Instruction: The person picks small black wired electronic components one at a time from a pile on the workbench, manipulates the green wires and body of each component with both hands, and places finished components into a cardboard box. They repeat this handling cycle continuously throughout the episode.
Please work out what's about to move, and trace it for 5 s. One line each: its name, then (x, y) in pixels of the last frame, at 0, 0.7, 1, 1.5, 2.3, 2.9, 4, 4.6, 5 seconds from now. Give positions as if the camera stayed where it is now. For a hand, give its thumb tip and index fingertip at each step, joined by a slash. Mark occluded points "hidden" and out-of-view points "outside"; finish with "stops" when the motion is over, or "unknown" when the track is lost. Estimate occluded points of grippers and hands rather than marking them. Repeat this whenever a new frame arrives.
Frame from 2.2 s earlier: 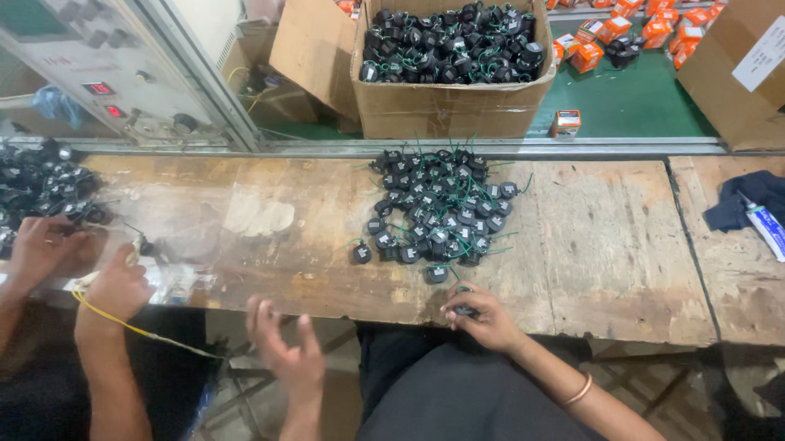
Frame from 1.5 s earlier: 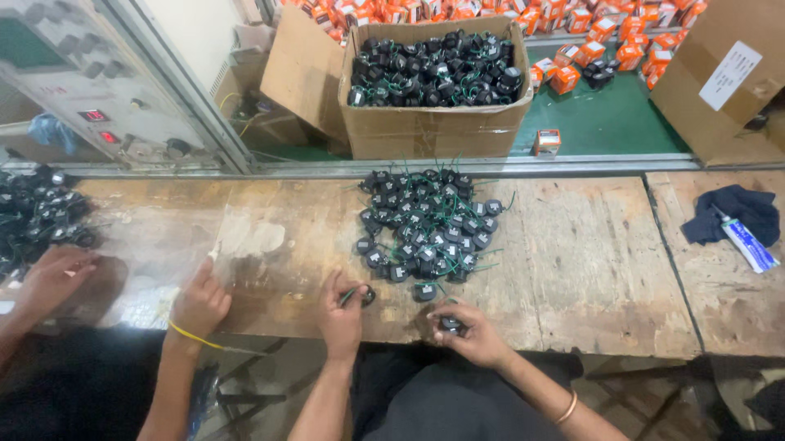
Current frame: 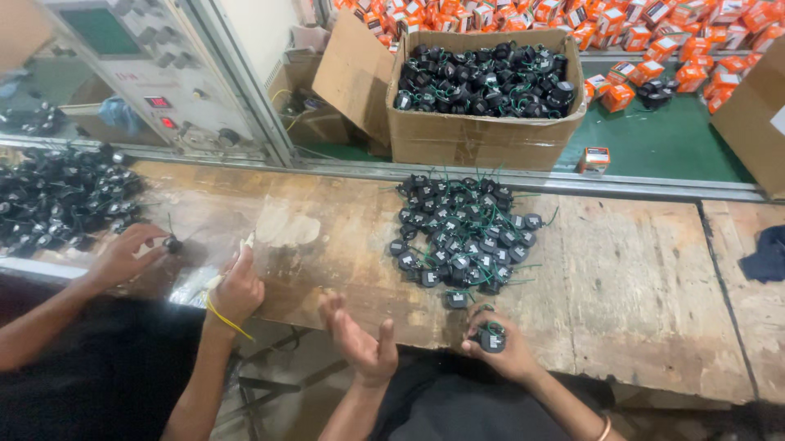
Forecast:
black component with green wires: (492, 338) (498, 332) (495, 338) (494, 336) (496, 339) (495, 343) (514, 323) stops
black component with green wires: (410, 263) (410, 263) (410, 263) (399, 282) (372, 265) (475, 337) (497, 317) (498, 317) (497, 310)
black component with green wires: hidden hidden hidden hidden (410, 278) (410, 278) (410, 278) (403, 291) (482, 332)
left hand: (383, 318)/(339, 308) (301, 309)/(232, 321) (411, 272)/(380, 245) (414, 280)/(400, 272) (376, 267)/(372, 258) (470, 329)/(483, 319) (348, 290)/(312, 278) (419, 286)/(417, 275) (484, 314)/(485, 305)
right hand: (463, 347)/(476, 338) (468, 338)/(487, 334) (464, 347)/(484, 341) (463, 346)/(475, 338) (463, 346)/(468, 326) (470, 349)/(473, 323) (498, 333)/(488, 308) (496, 328)/(488, 302) (493, 322)/(487, 295)

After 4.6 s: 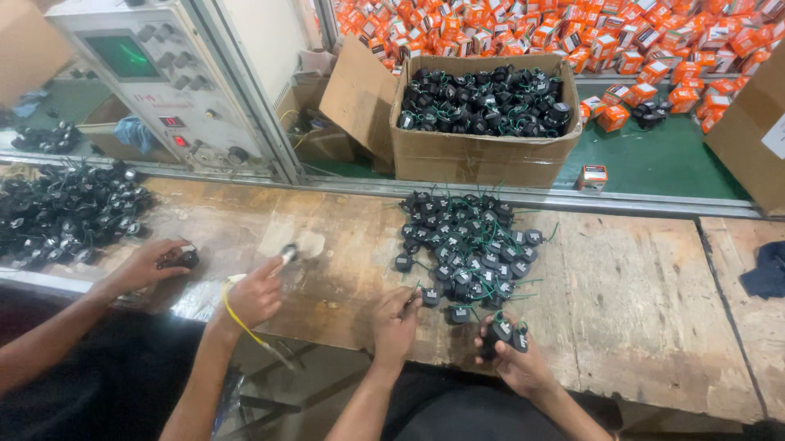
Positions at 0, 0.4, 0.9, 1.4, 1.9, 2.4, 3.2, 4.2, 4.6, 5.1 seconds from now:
black component with green wires: (519, 339) (517, 335) (520, 350) (536, 328) (555, 281) hidden hidden hidden hidden hidden
black component with green wires: (500, 331) (501, 324) (501, 336) (516, 306) (532, 273) (482, 96) hidden hidden hidden hidden
black component with green wires: (406, 306) (485, 347) (482, 348) (508, 333) (505, 290) hidden hidden hidden hidden hidden
black component with green wires: (429, 296) (429, 296) (429, 296) (429, 296) (429, 296) (435, 300) (426, 302) (483, 353) (487, 351) (491, 344)
black component with green wires: (459, 315) (459, 315) (459, 315) (459, 315) (459, 315) (459, 315) (459, 315) (459, 315) (425, 305) (433, 296)
left hand: (422, 301)/(419, 291) (487, 329)/(488, 320) (485, 346)/(468, 331) (511, 356)/(542, 287) (423, 300)/(411, 280) (435, 302)/(437, 289) (425, 303)/(428, 291) (444, 310)/(438, 301) (428, 313)/(428, 301) (431, 300)/(426, 286)
right hand: (499, 344)/(490, 318) (496, 338)/(490, 311) (488, 350)/(488, 325) (527, 319)/(500, 307) (523, 287)/(523, 257) (470, 94)/(474, 67) (499, 140)/(499, 115) (468, 371)/(468, 347) (477, 366)/(472, 342) (480, 366)/(483, 319)

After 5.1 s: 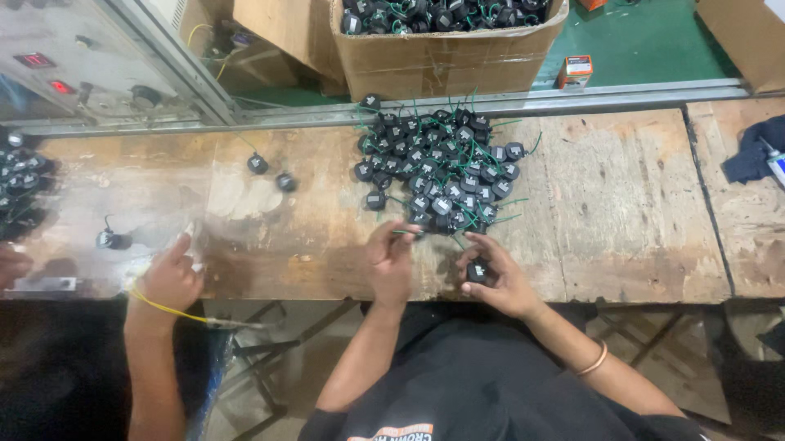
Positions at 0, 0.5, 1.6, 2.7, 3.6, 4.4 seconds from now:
black component with green wires: (413, 233) (457, 266) (482, 276) (496, 280) (493, 283) (512, 267)
black component with green wires: (375, 198) (375, 198) (375, 198) (376, 198) (475, 271) (494, 256)
left hand: (411, 234)/(403, 221) (466, 275)/(452, 268) (425, 217)/(424, 203) (398, 216)/(387, 202) (461, 275)/(456, 268) (372, 207)/(362, 202)
right hand: (467, 289)/(466, 243) (462, 283)/(462, 250) (459, 290)/(475, 232) (465, 291)/(480, 279) (463, 290)/(468, 265) (486, 276)/(481, 252)

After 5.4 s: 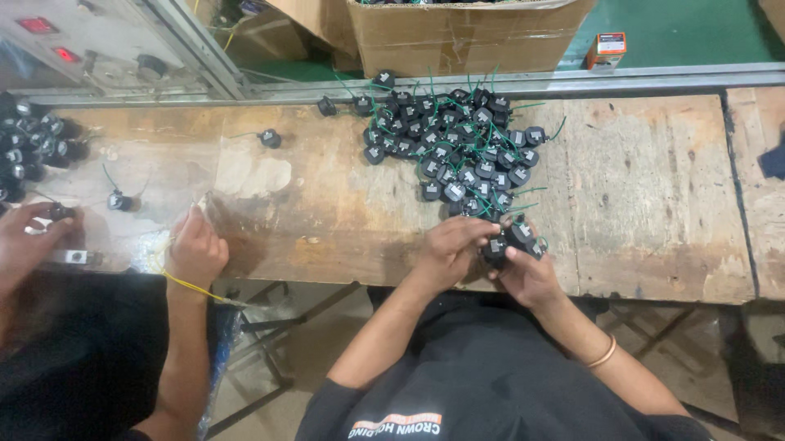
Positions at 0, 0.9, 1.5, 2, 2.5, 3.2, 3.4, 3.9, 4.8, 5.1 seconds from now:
black component with green wires: (536, 247) (569, 114) hidden hidden hidden hidden hidden hidden hidden hidden
black component with green wires: (520, 234) (547, 96) outside hidden hidden hidden hidden hidden hidden hidden
black component with green wires: (494, 250) (511, 103) hidden hidden hidden hidden hidden hidden hidden hidden
black component with green wires: hidden hidden hidden hidden hidden (268, 127) (268, 127) (371, 151) hidden hidden
black component with green wires: (384, 81) (384, 81) (384, 81) (384, 81) (384, 81) (384, 81) (384, 81) (384, 81) (384, 81) (386, 100)
left hand: (484, 238)/(491, 227) (431, 219)/(426, 206) (441, 218)/(433, 203) (438, 212)/(431, 200) (365, 179)/(324, 157) (444, 166)/(423, 132) (341, 157)/(319, 140) (399, 186)/(376, 160) (391, 80)/(372, 57) (389, 105)/(383, 93)
right hand: (509, 252)/(509, 226) (520, 123)/(548, 82) outside (563, 5)/outside (473, 277)/(466, 264) (474, 268)/(470, 259) (473, 273)/(470, 261) (469, 273)/(466, 264) (464, 269)/(460, 259) (466, 273)/(460, 264)

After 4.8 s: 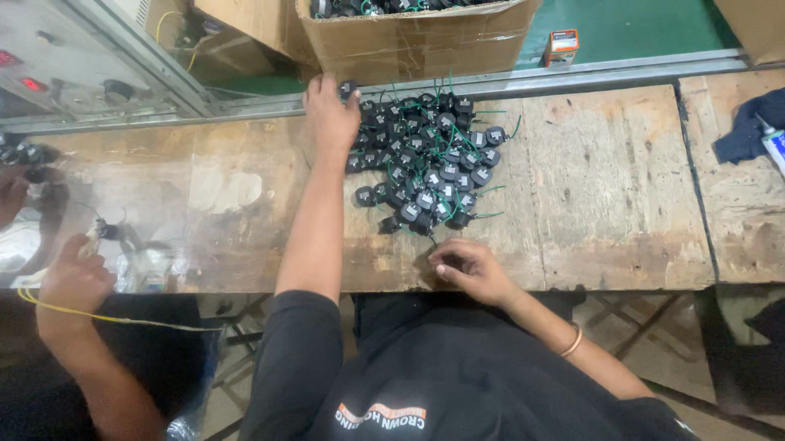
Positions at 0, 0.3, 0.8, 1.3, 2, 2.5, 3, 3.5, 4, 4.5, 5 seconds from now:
black component with green wires: (347, 91) (353, 108) hidden hidden hidden hidden hidden hidden hidden hidden hidden
black component with green wires: hidden hidden hidden (460, 245) (451, 265) (447, 272) (447, 263) (450, 259) (455, 264) (461, 266) hidden
black component with green wires: (389, 225) (389, 225) (389, 225) (389, 225) (389, 225) (389, 225) (393, 222) (377, 231) (437, 271) (441, 266) (446, 267)
left hand: (356, 89)/(336, 68) (358, 112)/(352, 101) (345, 128)/(342, 100) (469, 244)/(458, 239) (449, 270)/(440, 263) (446, 267)/(447, 259) (396, 239)/(395, 211) (371, 232)/(369, 222) (430, 268)/(433, 262) (432, 257)/(424, 253) (445, 257)/(436, 254)
right hand: (439, 270)/(434, 261) (440, 274)/(435, 265) (441, 271)/(435, 263) (450, 266)/(449, 231) (444, 289)/(445, 252) (435, 287)/(439, 267) (442, 269)/(430, 247) (435, 270)/(430, 245) (444, 278)/(438, 247) (443, 278)/(439, 251) (450, 276)/(441, 253)

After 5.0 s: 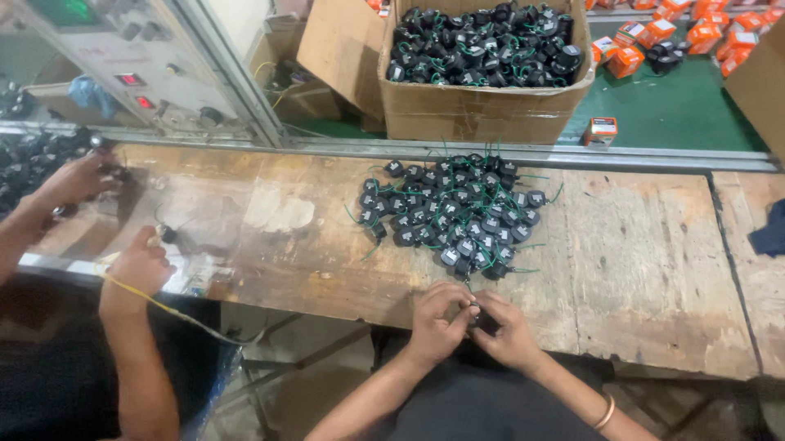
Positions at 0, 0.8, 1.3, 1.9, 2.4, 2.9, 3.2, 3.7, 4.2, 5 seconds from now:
black component with green wires: hidden (419, 239) (487, 313) (480, 323) (496, 263) (501, 46) (510, 103) hidden hidden hidden
left hand: (475, 307)/(467, 302) (422, 255)/(430, 243) (480, 287)/(484, 282) (488, 310)/(472, 303) (363, 261)/(355, 251) (384, 256)/(374, 244) (400, 260)/(391, 247) (410, 259)/(395, 230) (414, 253)/(393, 233) (406, 259)/(396, 241)
right hand: (475, 329)/(469, 304) (475, 323)/(469, 320) (471, 330)/(473, 288) (469, 333)/(472, 309) (469, 278)/(474, 256) (483, 65)/(484, 15) (502, 116)/(498, 89) (508, 135)/(521, 89) (510, 313)/(504, 273) (494, 318)/(482, 297)

